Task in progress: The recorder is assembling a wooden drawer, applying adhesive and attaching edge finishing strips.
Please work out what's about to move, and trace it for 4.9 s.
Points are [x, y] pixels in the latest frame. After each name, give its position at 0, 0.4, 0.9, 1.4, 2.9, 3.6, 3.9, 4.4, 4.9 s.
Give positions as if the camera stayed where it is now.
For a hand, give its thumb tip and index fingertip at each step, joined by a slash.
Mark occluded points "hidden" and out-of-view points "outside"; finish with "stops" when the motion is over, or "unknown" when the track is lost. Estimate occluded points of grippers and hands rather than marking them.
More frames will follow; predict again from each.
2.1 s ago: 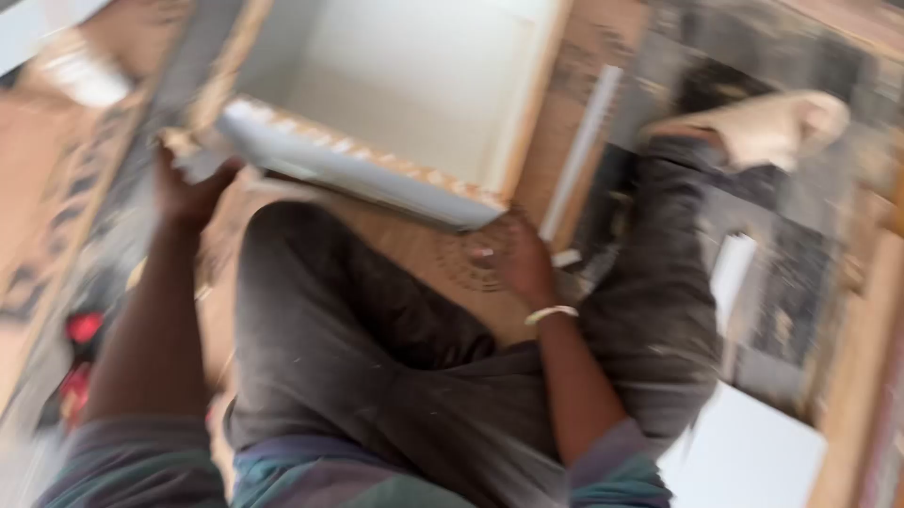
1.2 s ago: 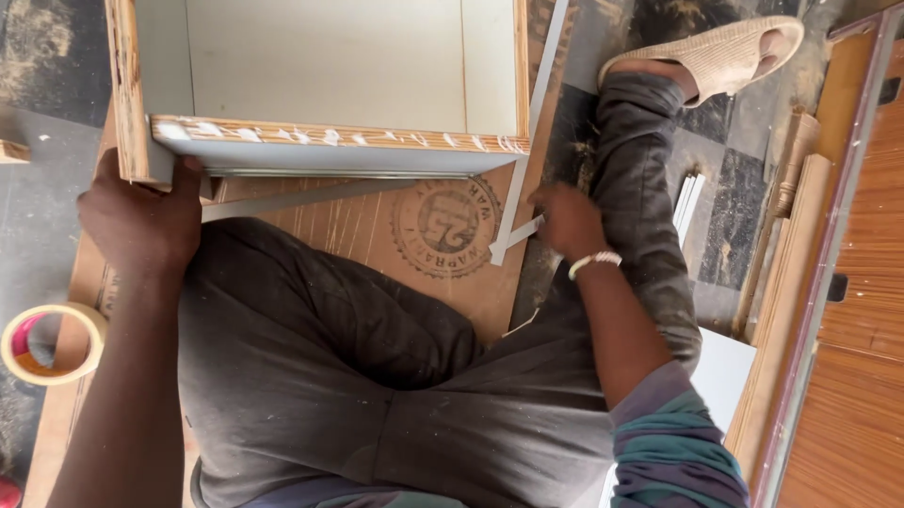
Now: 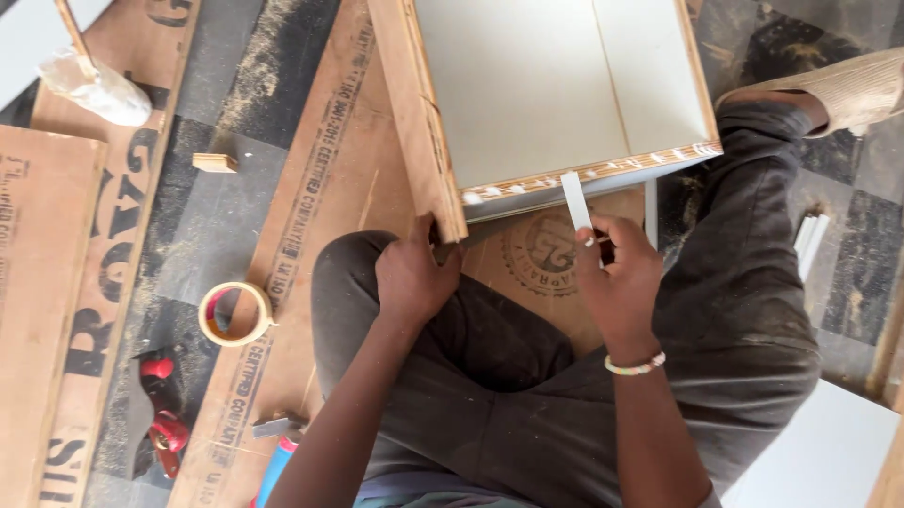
short white laminate strip: [576, 205] [530, 210] [504, 206] [545, 205] [543, 207] [591, 203] [661, 190] [611, 211] [655, 185]
right hand: [576, 229]/[581, 222] [541, 233]/[541, 205] [510, 227]/[514, 203] [551, 230]/[556, 203] [551, 230]/[557, 205] [592, 219]/[598, 194] [655, 207]/[665, 181] [615, 229]/[619, 186] [643, 201]/[664, 169]

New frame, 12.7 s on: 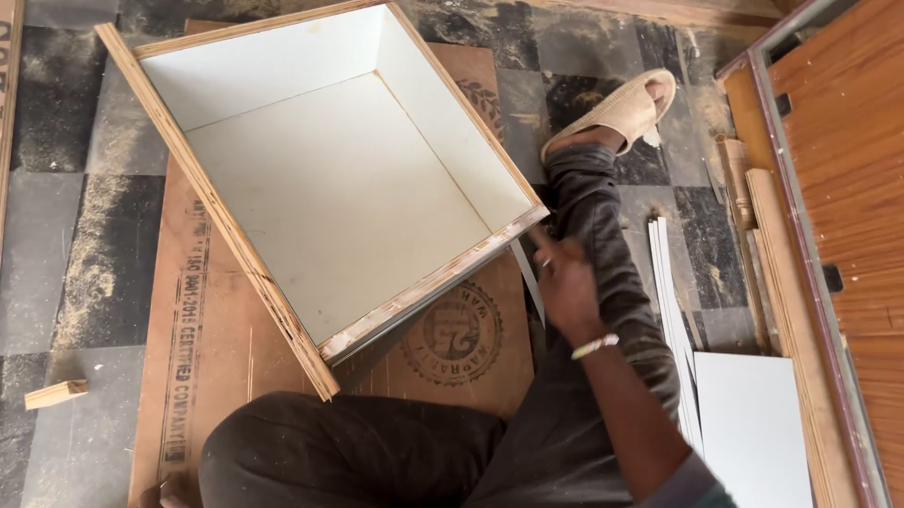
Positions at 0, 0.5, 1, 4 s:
right hand: [543, 259]/[534, 224] [520, 262]/[519, 226] [538, 263]/[527, 222] [535, 267]/[538, 233]

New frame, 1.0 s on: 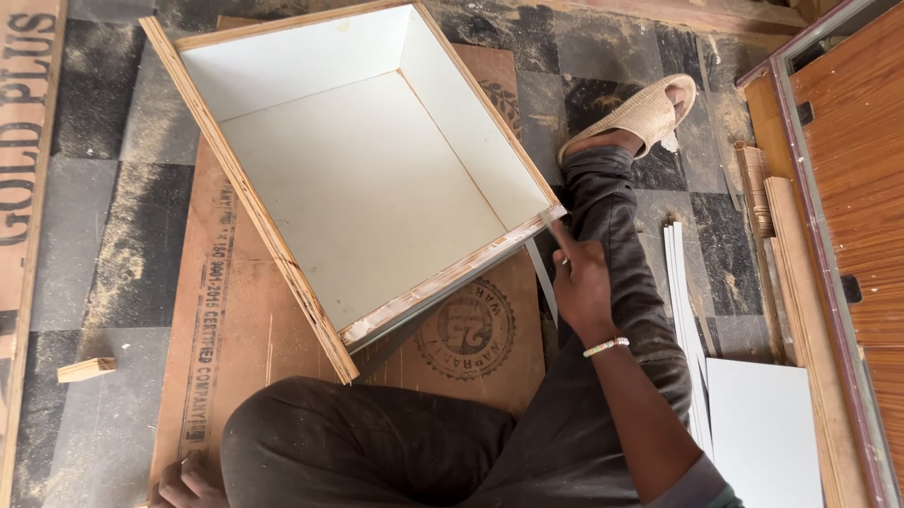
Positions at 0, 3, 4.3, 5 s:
short white laminate strip: [554, 233] [562, 250] [411, 342] [479, 300]
left hand: [199, 465]/[193, 462] [192, 489]/[178, 486] [233, 466]/[193, 463] [209, 471]/[191, 459]
right hand: [561, 264]/[553, 223] [558, 268]/[562, 234] [413, 366]/[407, 318] [477, 325]/[476, 284]

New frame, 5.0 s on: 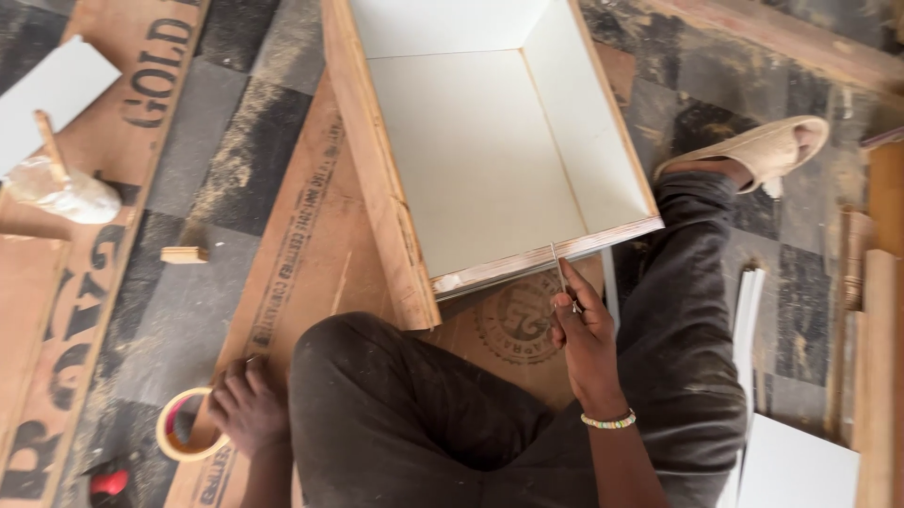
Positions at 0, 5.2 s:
short white laminate strip: [562, 275] [620, 258]
right hand: [556, 296]/[561, 260] [612, 283]/[616, 262]

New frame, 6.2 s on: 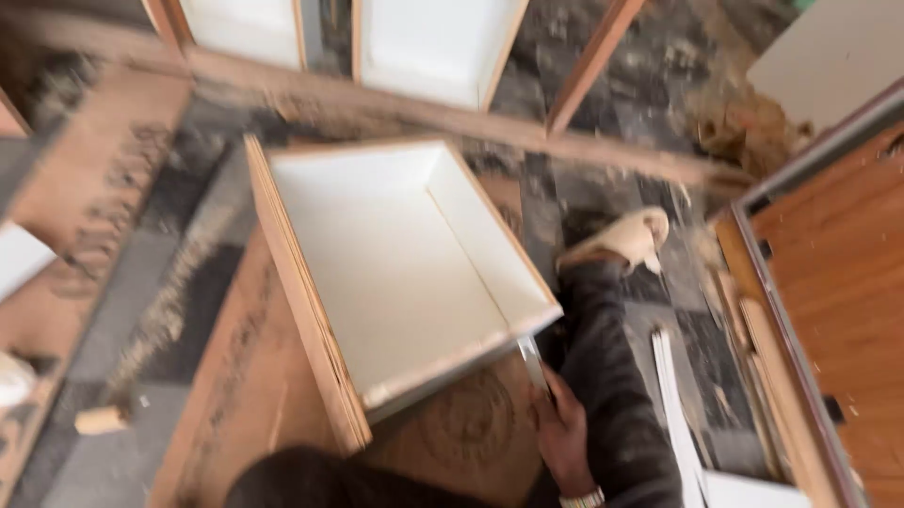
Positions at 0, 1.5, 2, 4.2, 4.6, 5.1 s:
short white laminate strip: [534, 367] [482, 356] [486, 354] [559, 334] [469, 388] [429, 386]
left hand: [232, 477]/[202, 463] outside outside outside/[210, 504] outside outside
right hand: [539, 384]/[538, 361] [509, 383]/[489, 338] [515, 380]/[492, 338] [563, 360]/[561, 324] [494, 412]/[467, 374] [465, 404]/[419, 382]

